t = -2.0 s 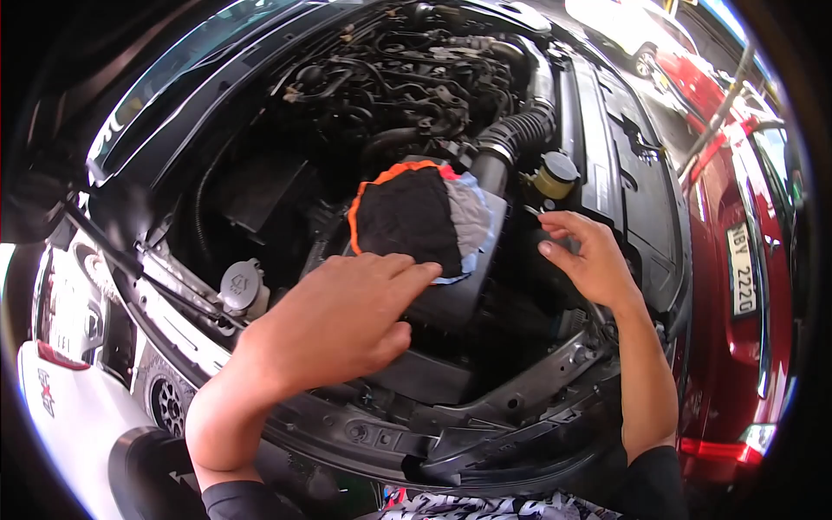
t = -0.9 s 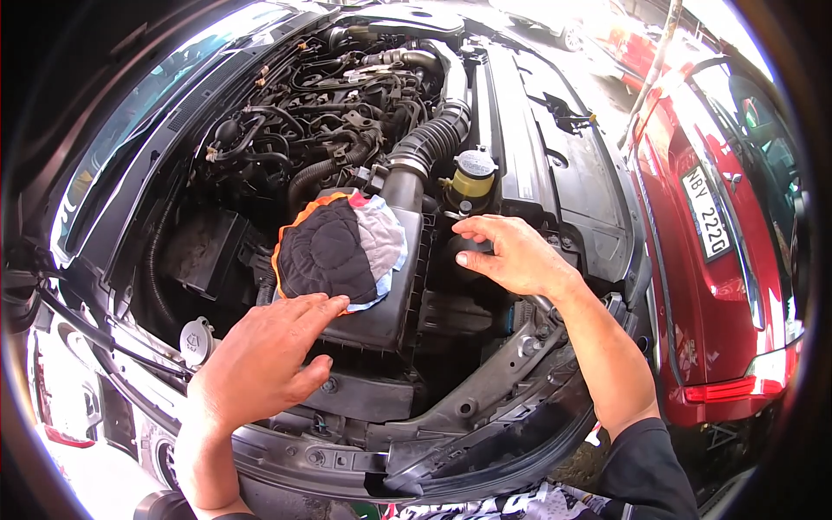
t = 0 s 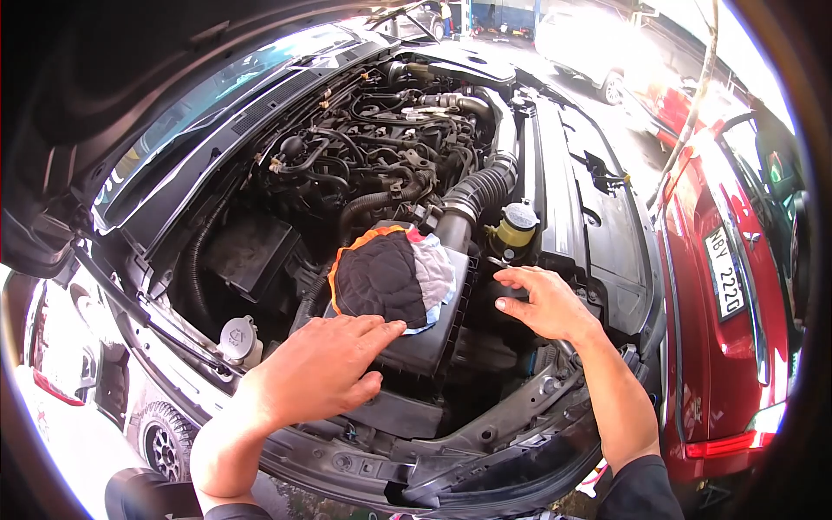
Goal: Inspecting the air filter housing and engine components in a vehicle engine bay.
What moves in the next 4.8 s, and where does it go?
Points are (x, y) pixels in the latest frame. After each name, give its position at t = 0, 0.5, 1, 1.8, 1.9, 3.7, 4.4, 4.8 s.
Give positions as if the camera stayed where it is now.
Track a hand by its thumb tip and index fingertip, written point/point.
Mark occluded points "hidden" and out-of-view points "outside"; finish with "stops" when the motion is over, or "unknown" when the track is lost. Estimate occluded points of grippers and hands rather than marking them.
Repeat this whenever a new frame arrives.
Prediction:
left hand: (375, 372)/(394, 324) (376, 373)/(396, 324) (375, 372)/(397, 324) (372, 374)/(389, 328) (372, 376)/(391, 329) (363, 362)/(377, 313) stops

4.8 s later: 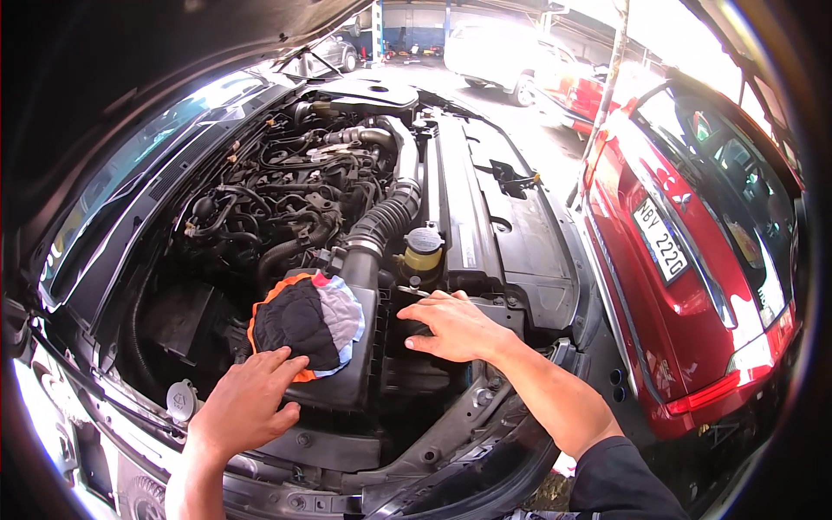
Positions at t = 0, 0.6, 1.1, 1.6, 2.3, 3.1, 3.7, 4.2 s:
left hand: (293, 406)/(298, 361) (294, 405)/(299, 359) (294, 405)/(299, 361) (294, 404)/(298, 360) (294, 404)/(299, 359) (294, 405)/(299, 360) (287, 385)/(290, 347) (294, 383)/(291, 354)

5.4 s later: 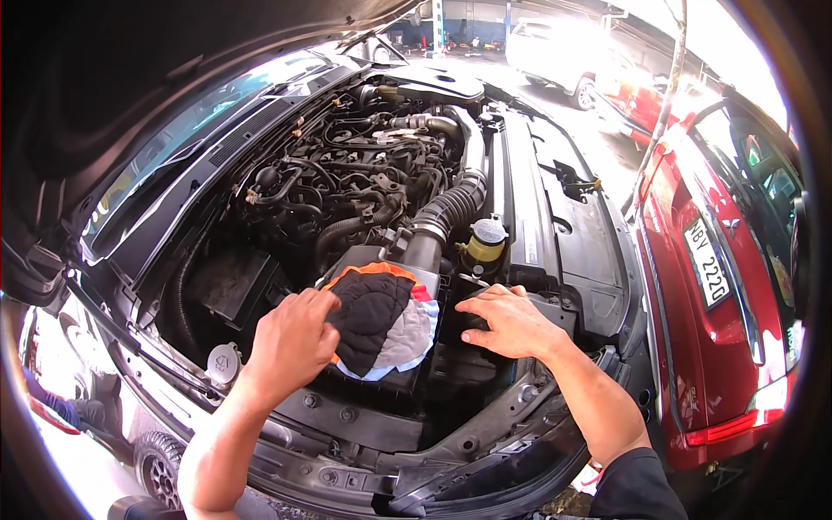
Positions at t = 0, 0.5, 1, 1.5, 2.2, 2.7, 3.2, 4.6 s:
round black and gray rag with orange trim: (377, 321) (380, 322) (378, 318) (356, 309) (377, 305) (388, 328) (386, 315) (385, 313)
left hand: (330, 331)/(334, 315) (347, 330)/(347, 305) (375, 338)/(368, 305) (366, 319)/(348, 303) (392, 324)/(375, 293) (399, 339)/(397, 308) (378, 326)/(400, 306) (397, 330)/(392, 311)
right hand: (468, 338)/(463, 309) (469, 339)/(464, 309) (469, 341)/(464, 310) (473, 337)/(467, 305) (489, 333)/(478, 301) (492, 331)/(480, 298) (494, 332)/(480, 300) (487, 336)/(478, 304)

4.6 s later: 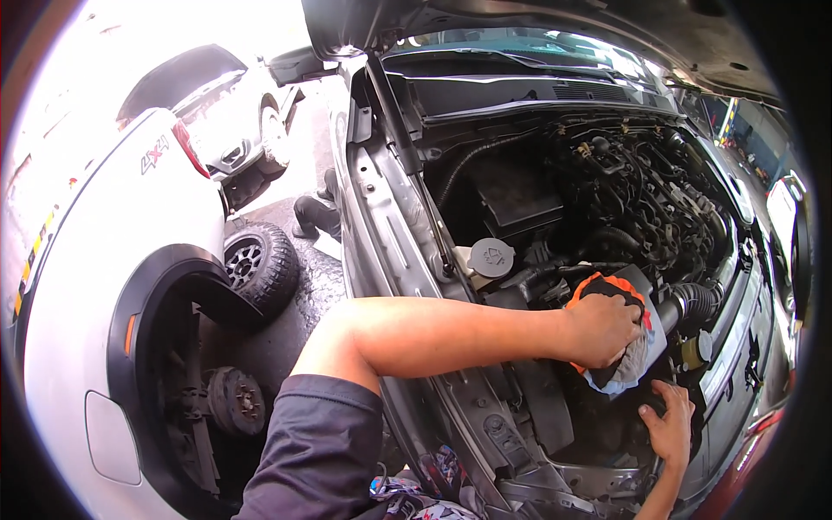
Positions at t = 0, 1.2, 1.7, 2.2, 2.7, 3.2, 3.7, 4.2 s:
left hand: (614, 354)/(622, 337) (614, 339)/(622, 321) (596, 347)/(619, 340) (615, 360)/(624, 325) (610, 369)/(624, 327) unknown

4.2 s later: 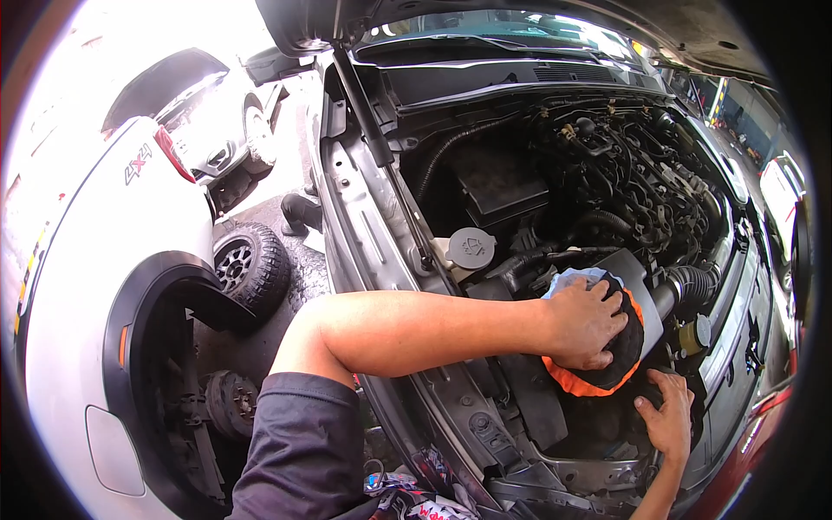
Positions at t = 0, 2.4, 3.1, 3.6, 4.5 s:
left hand: (603, 360)/(616, 317) (601, 361)/(617, 318) (602, 361)/(617, 318) (590, 363)/(611, 319) (582, 353)/(601, 307)
right hand: (639, 408)/(654, 375) (637, 409)/(653, 376) (637, 409)/(653, 376) (629, 404)/(645, 374) (620, 396)/(634, 370)

